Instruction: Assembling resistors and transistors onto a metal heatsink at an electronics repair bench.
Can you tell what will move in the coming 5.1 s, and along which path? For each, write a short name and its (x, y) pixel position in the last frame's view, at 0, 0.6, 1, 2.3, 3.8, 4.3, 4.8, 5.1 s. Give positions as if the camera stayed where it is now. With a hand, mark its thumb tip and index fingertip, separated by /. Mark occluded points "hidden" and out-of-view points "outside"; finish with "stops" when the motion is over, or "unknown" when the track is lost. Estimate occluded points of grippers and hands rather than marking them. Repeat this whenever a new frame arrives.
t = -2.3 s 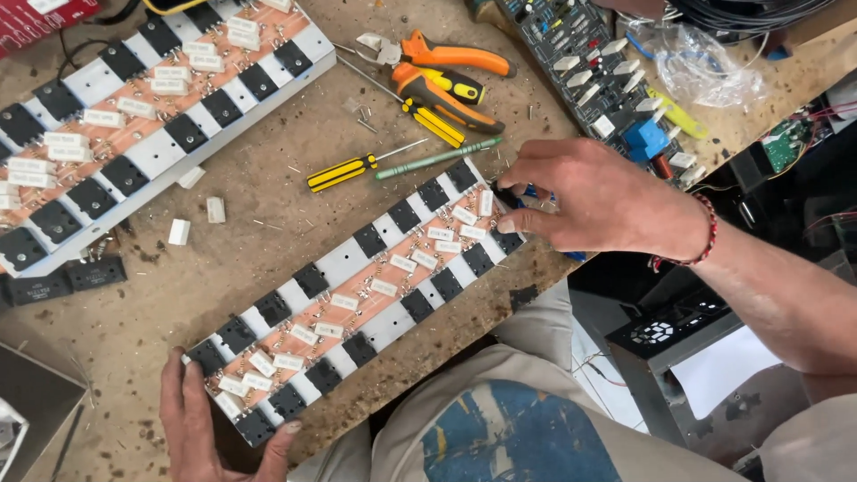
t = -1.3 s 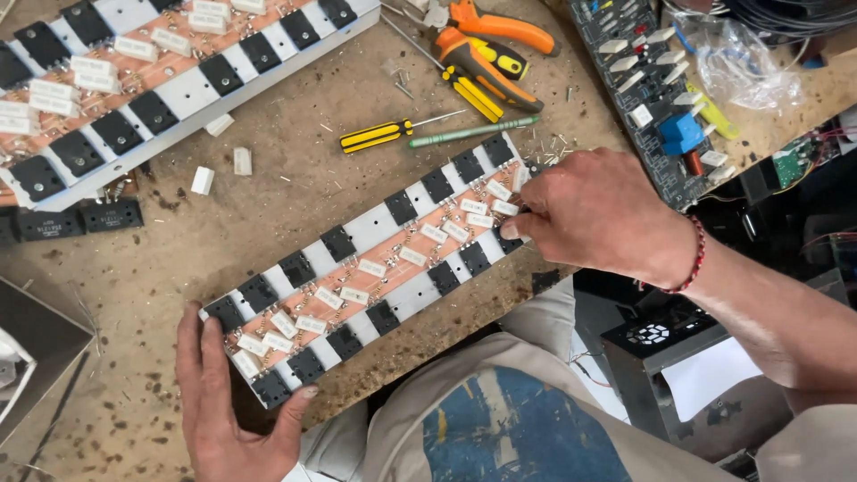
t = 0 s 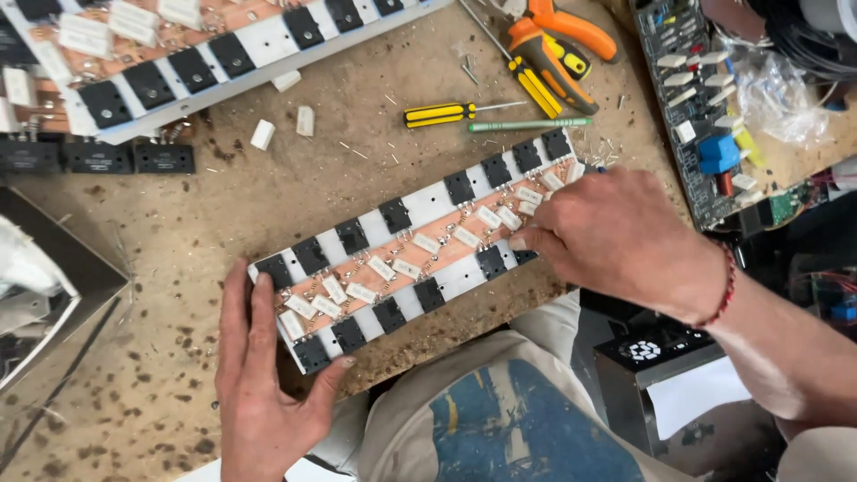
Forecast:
narrow aluminium heatsink with copper board, transistors and resistors: (418, 250) (418, 250) (418, 250) (436, 240) (419, 250) (416, 251) (409, 253) (423, 252)
right hand: (512, 233)/(546, 244) (497, 248)/(539, 261) (425, 280)/(455, 271) (583, 183)/(582, 155) (599, 177)/(599, 127) (607, 209)/(598, 158) (601, 210)/(594, 168) (584, 221)/(608, 143)

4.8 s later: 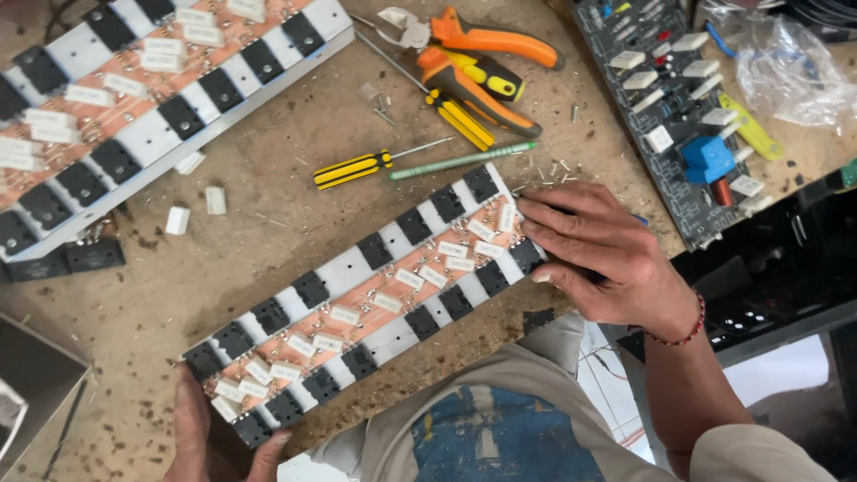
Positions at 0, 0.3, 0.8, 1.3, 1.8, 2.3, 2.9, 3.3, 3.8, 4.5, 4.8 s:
narrow aluminium heatsink with copper board, transistors and resistors: (364, 305) (386, 298) stops
blue-handled flush cutters: (629, 222) (629, 222) (629, 222) (629, 222) (629, 222) (629, 222) (629, 222) (579, 215) (630, 212) (454, 306) (415, 267)
left hand: (286, 427)/(183, 369) (292, 429)/(175, 381) (310, 408)/(277, 341) (358, 268)/(399, 250) (344, 255)/(390, 259) (340, 256)/(395, 229) (376, 261)/(393, 220) (376, 282)/(377, 221) (356, 294)/(354, 229) (348, 271)/(392, 250) (364, 272)/(390, 254)
right hand: (532, 276)/(521, 230) (517, 286)/(527, 207) (497, 293)/(488, 216) (495, 289)/(487, 216) (494, 289)/(488, 215) (503, 285)/(494, 210) (593, 256)/(628, 198) (577, 270)/(601, 189) (627, 235)/(619, 228) (472, 306)/(514, 346) (491, 287)/(510, 252)

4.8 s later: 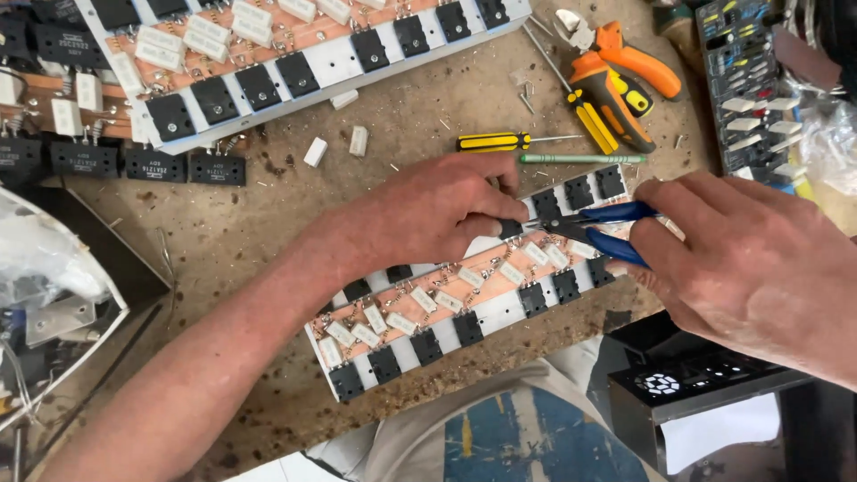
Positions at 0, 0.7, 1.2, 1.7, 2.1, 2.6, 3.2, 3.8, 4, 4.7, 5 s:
blue-handled flush cutters: (596, 228) (656, 202) stops
small yellow and black screwdriver: (502, 141) (502, 141) (575, 172) (654, 206) (634, 219) (613, 208) (600, 202) (562, 223) (562, 223) (690, 223) (697, 269)
left hand: (497, 238)/(524, 225) (498, 230)/(529, 214) (497, 219)/(536, 204) (499, 225)/(531, 218) (498, 229)/(532, 223) (493, 228)/(528, 228) (495, 235)/(522, 224) (508, 235)/(508, 237) (507, 234)/(516, 232) (490, 227)/(533, 214) (491, 234)/(537, 212)
right hand: (625, 268)/(653, 238) (656, 190)/(651, 184) (486, 158)/(475, 136) (670, 208)/(702, 176) (644, 209)/(670, 193) (616, 213)/(613, 202) (586, 205)/(587, 204) (552, 220)/(595, 224) (553, 220)/(594, 221) (664, 224)/(694, 218) (668, 266)/(684, 250)

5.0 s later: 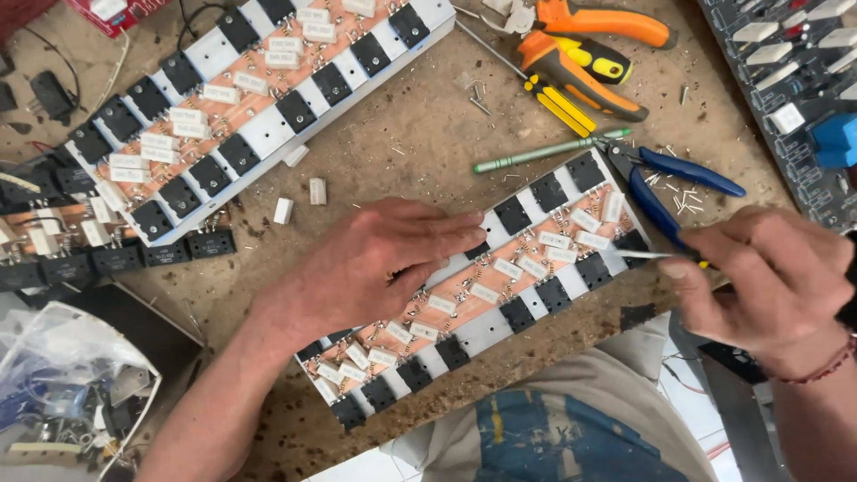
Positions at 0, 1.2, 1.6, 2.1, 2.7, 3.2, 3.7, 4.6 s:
small yellow and black screwdriver: (703, 261) (644, 269) (627, 215) (583, 207) (587, 213) (677, 179) (714, 189) (681, 198)
left hand: (448, 263)/(486, 236) (476, 254)/(504, 207) (466, 264)/(513, 221) (478, 279)/(507, 225) (476, 284)/(503, 224) (481, 263)/(509, 208) (438, 370)/(390, 274) (347, 428)/(309, 376)
right hand: (663, 262)/(689, 237) (629, 267)/(622, 235) (581, 227)/(611, 223) (569, 217)/(584, 210) (575, 210)/(618, 204) (669, 176)/(697, 170) (690, 179)/(719, 166) (690, 196)/(690, 184)

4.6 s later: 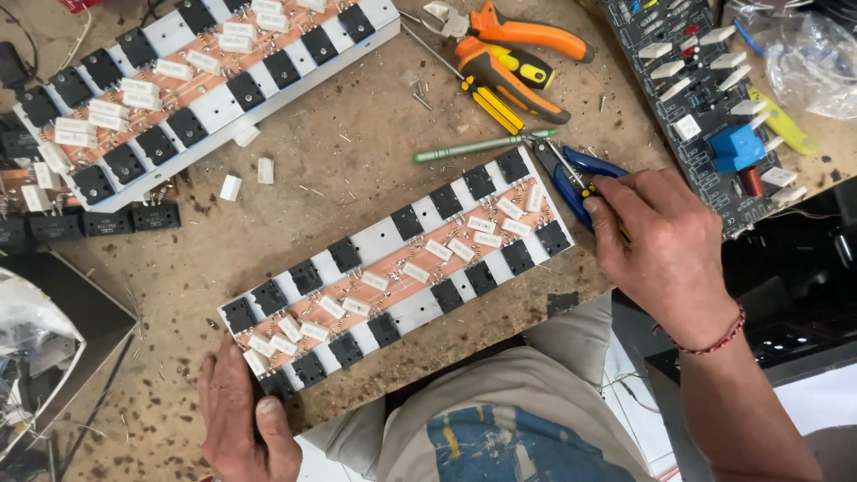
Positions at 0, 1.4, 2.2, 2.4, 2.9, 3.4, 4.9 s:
left hand: (267, 400)/(235, 350) (283, 404)/(222, 383) (270, 409)/(233, 376) (274, 407)/(237, 373) (286, 411)/(197, 392) (348, 351)/(230, 371) (390, 330)/(251, 332)
right hand: (598, 195)/(598, 185) (559, 254)/(571, 205) (551, 253)/(555, 210) (546, 252)/(550, 209) (544, 253)/(547, 210) (547, 251)/(554, 209) (539, 247)/(542, 209)

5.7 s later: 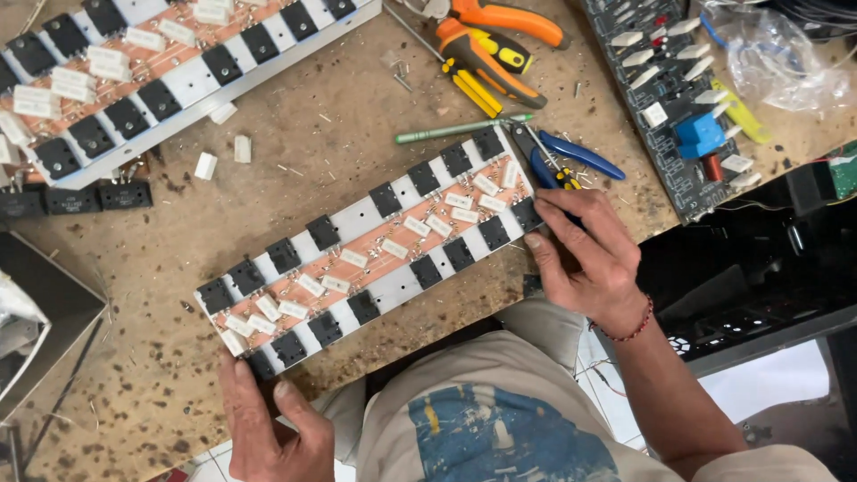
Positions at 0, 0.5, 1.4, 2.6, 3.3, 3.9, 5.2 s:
left hand: (275, 383)/(235, 366) (284, 392)/(233, 375) (268, 402)/(234, 390) (269, 402)/(237, 390) (267, 405)/(236, 389) (287, 377)/(225, 383) (269, 389)/(234, 384)
right hand: (529, 233)/(535, 208) (534, 233)/(536, 209) (520, 253)/(530, 219) (527, 249)/(532, 218) (527, 247)/(534, 219) (540, 250)/(542, 221) (528, 246)/(532, 222)

